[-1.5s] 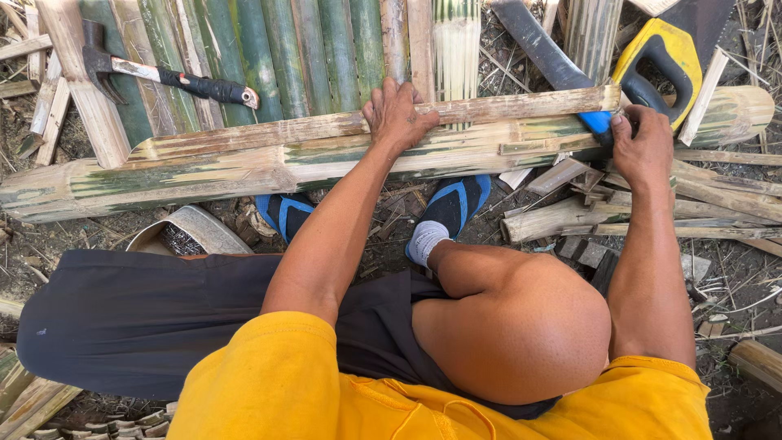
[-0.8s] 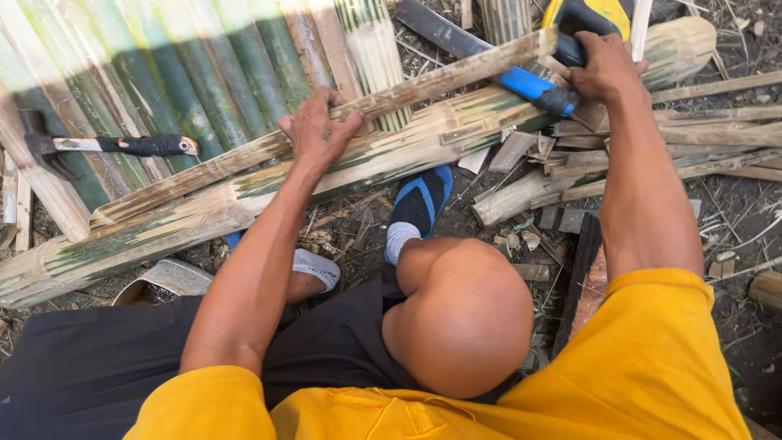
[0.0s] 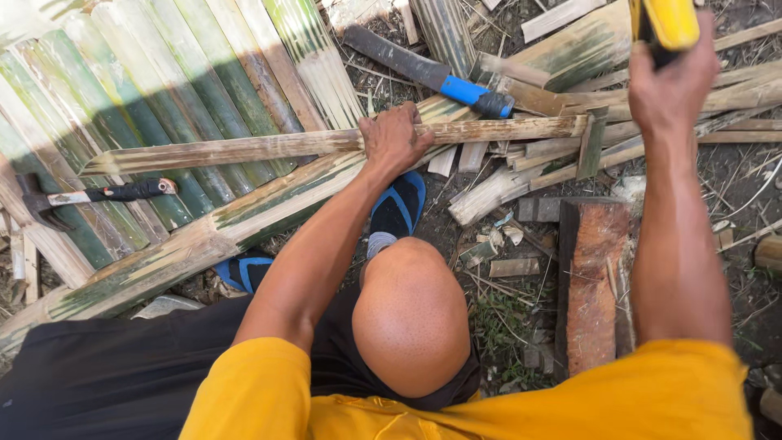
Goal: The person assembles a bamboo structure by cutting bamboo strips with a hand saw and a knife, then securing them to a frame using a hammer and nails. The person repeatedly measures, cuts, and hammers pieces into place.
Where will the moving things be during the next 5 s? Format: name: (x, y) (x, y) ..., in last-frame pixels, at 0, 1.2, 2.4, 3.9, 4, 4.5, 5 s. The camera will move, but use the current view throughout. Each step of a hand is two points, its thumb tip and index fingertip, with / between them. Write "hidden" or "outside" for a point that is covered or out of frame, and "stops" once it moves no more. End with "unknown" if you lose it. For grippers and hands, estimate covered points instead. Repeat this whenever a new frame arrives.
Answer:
hand saw with yellow and black handle: (666, 22) (473, 197) (477, 191) (472, 170) (477, 111) (617, 73) (586, 70)
long knife with blue handle: (430, 76) (430, 76) (430, 76) (430, 76) (430, 76) (430, 76) (434, 54)
long pale bamboo strip with tapered end: (318, 143) (341, 151) (333, 155) (331, 146) (300, 156) (291, 166) (248, 107)
left hand: (430, 135)/(414, 123) (443, 131)/(427, 118) (439, 130)/(423, 116) (443, 122)/(431, 105) (440, 125)/(428, 106) (332, 161)/(325, 144) (356, 116)/(351, 117)
right hand: (636, 58)/(648, 39) (468, 257)/(475, 257) (476, 250)/(479, 241) (461, 216)/(465, 213) (472, 175)/(472, 173) (601, 139)/(608, 116) (475, 71)/(488, 53)

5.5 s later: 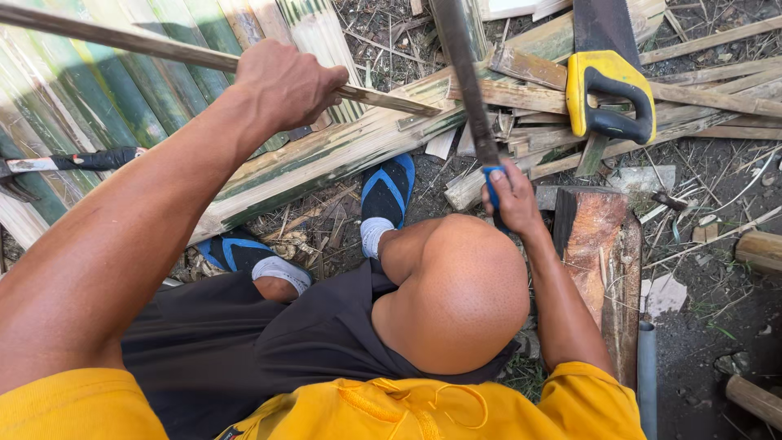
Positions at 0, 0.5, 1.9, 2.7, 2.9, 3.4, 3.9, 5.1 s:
long knife with blue handle: (475, 110) (468, 105) (440, 87) (474, 85) (442, 84) (447, 86) (474, 90) (433, 52)
long pale bamboo strip with tapered end: (232, 64) (283, 44) (316, 52) (288, 53) (282, 55) (261, 59) (250, 109) (216, 175)
left hand: (344, 98)/(319, 86) (368, 71)/(364, 68) (381, 90)/(360, 90) (376, 79)/(371, 75) (376, 84)/(364, 80) (369, 80)/(365, 76) (370, 110)/(359, 103) (263, 164)/(256, 136)
right hand: (493, 168)/(486, 172) (483, 161)/(493, 144) (466, 143)/(478, 134) (476, 142)/(486, 131) (464, 141)/(477, 134) (462, 141)/(476, 138) (466, 143)/(473, 148) (464, 93)/(486, 69)

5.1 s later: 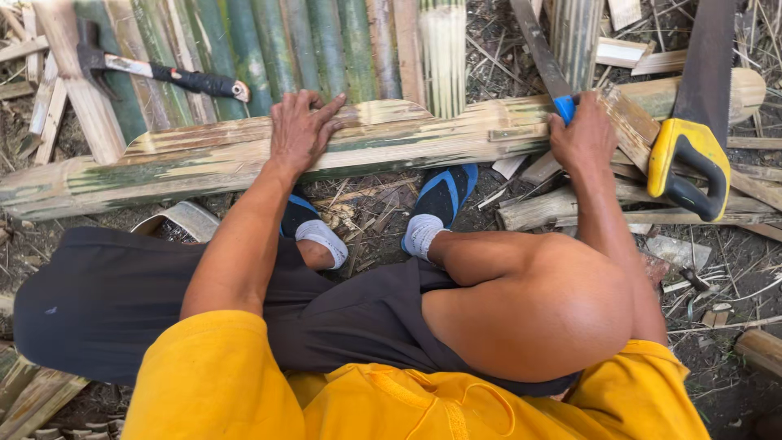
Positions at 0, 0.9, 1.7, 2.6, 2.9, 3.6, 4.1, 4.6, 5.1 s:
long knife with blue handle: (549, 71) (557, 55) stops
claw hammer with black grip: (156, 73) (156, 73) (181, 140) (343, 74) (440, 86) (484, 137) (417, 119) (408, 108) (409, 113)
long pale bamboo strip with tapered end: (275, 126) (289, 141) (289, 141) (289, 141) (289, 141) (307, 139) (297, 140) (294, 139) (289, 139)
left hand: (340, 128)/(342, 99) (52, 305)/(57, 313) (146, 419)/(131, 416) (44, 346)/(57, 341) (127, 121)/(131, 114) (404, 118)/(398, 111) (408, 118)/(400, 114) (410, 120)/(401, 114) (410, 117)/(393, 103)
right hand: (551, 117)/(578, 102) (309, 166)/(305, 148) (260, 161)/(246, 132) (365, 90)/(372, 69) (455, 109)/(465, 92) (501, 163)/(506, 128) (464, 165)/(450, 114) (448, 152)/(432, 102) (451, 153)/(432, 102)

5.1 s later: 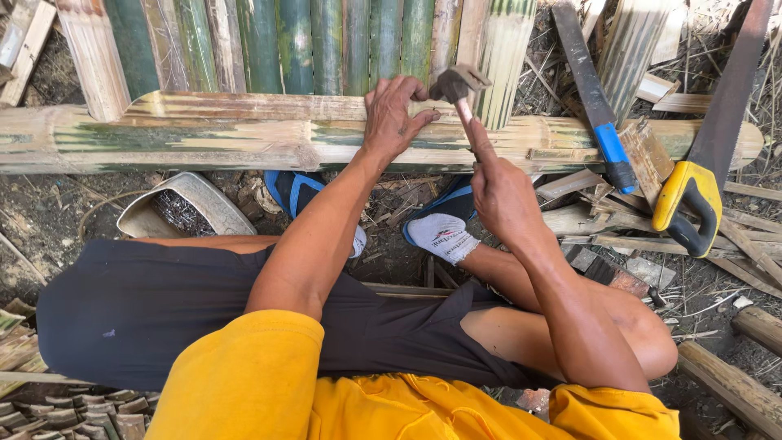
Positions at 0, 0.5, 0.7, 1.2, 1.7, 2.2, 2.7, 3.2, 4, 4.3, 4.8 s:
claw hammer with black grip: (472, 132) (493, 127) (484, 126) (478, 137) (487, 109) (480, 128) (466, 134) (311, 114) (223, 101) stops
long pale bamboo strip with tapered end: (293, 106) (296, 108) (295, 112) (291, 84) stops
left hand: (438, 118)/(423, 99) (434, 118)/(422, 97) (434, 120)/(421, 96) (308, 83)/(311, 58) (168, 290)/(165, 276) (212, 307)/(207, 311) (207, 315)/(199, 303) (215, 303)/(218, 301) (214, 292)/(225, 301) (209, 298)/(208, 295) (215, 307)/(217, 297)
right hand: (481, 172)/(478, 117) (493, 170)/(510, 119) (489, 170)/(491, 119) (481, 169)/(481, 116) (493, 159)/(493, 110) (477, 159)/(473, 109) (471, 168)/(470, 126) (337, 140)/(309, 100) (262, 131)/(216, 93) stops

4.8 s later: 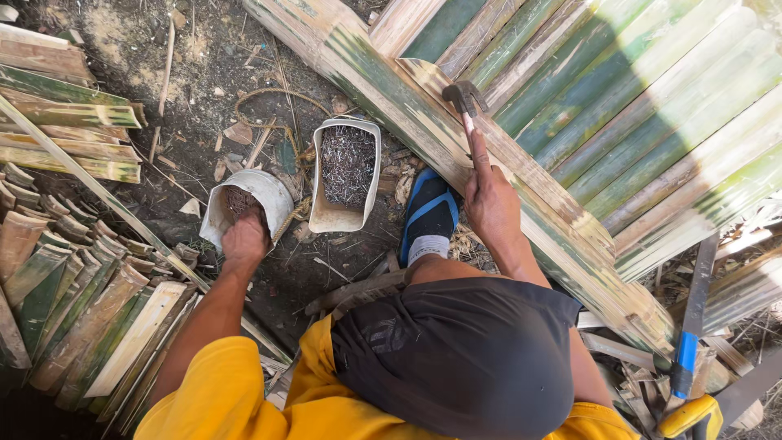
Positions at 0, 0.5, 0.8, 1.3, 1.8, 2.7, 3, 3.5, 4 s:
claw hammer with black grip: (473, 137) (482, 140) (485, 140) (506, 121) (492, 113) (498, 113) (545, 108) (479, 109) (553, 109)
left hand: (249, 229)/(255, 219) (316, 155)/(317, 129) (439, 81)/(444, 68) (442, 82)/(436, 75) (439, 80)/(435, 71) (436, 84)/(438, 71) (409, 78)/(430, 57) (404, 79)/(429, 53) (404, 89)/(424, 40)
right hand: (474, 177)/(483, 132) (479, 180)/(492, 136) (481, 178)/(496, 135) (500, 165)/(519, 114) (490, 152)/(505, 98) (485, 151)/(496, 101) (516, 159)/(552, 114) (492, 147)/(496, 95) (505, 155)/(529, 105)

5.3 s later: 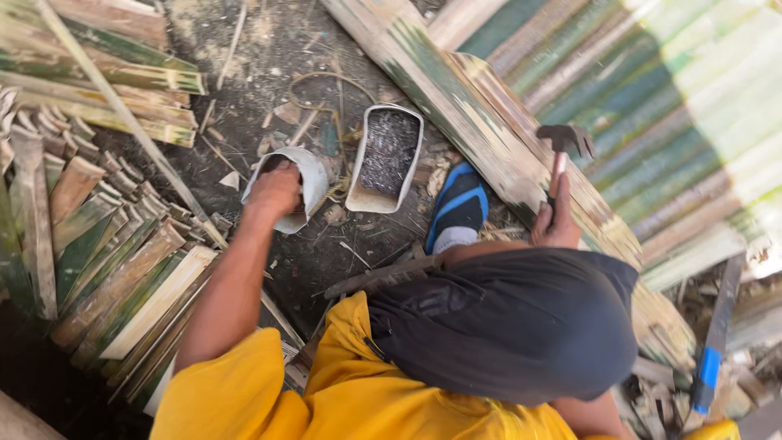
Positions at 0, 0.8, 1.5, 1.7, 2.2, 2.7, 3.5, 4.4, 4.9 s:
claw hammer with black grip: (558, 177) (587, 230) (621, 219) (608, 205) (632, 187) (593, 195) (631, 190) (570, 194) (594, 194)
left hand: (292, 189)/(291, 176) (326, 137)/(331, 128) (560, 155)/(559, 151) (557, 156)/(558, 152) (557, 152)/(558, 150) (548, 155)/(549, 154) (525, 148)/(553, 123) (521, 146)/(549, 122) (519, 144)/(543, 120)
right hand: (547, 205)/(568, 176) (571, 256)/(600, 226) (601, 253)/(640, 224) (584, 235)/(621, 201) (605, 228)/(646, 194) (576, 226)/(605, 188) (607, 226)/(641, 201) (554, 226)/(582, 192) (575, 215)/(609, 191)

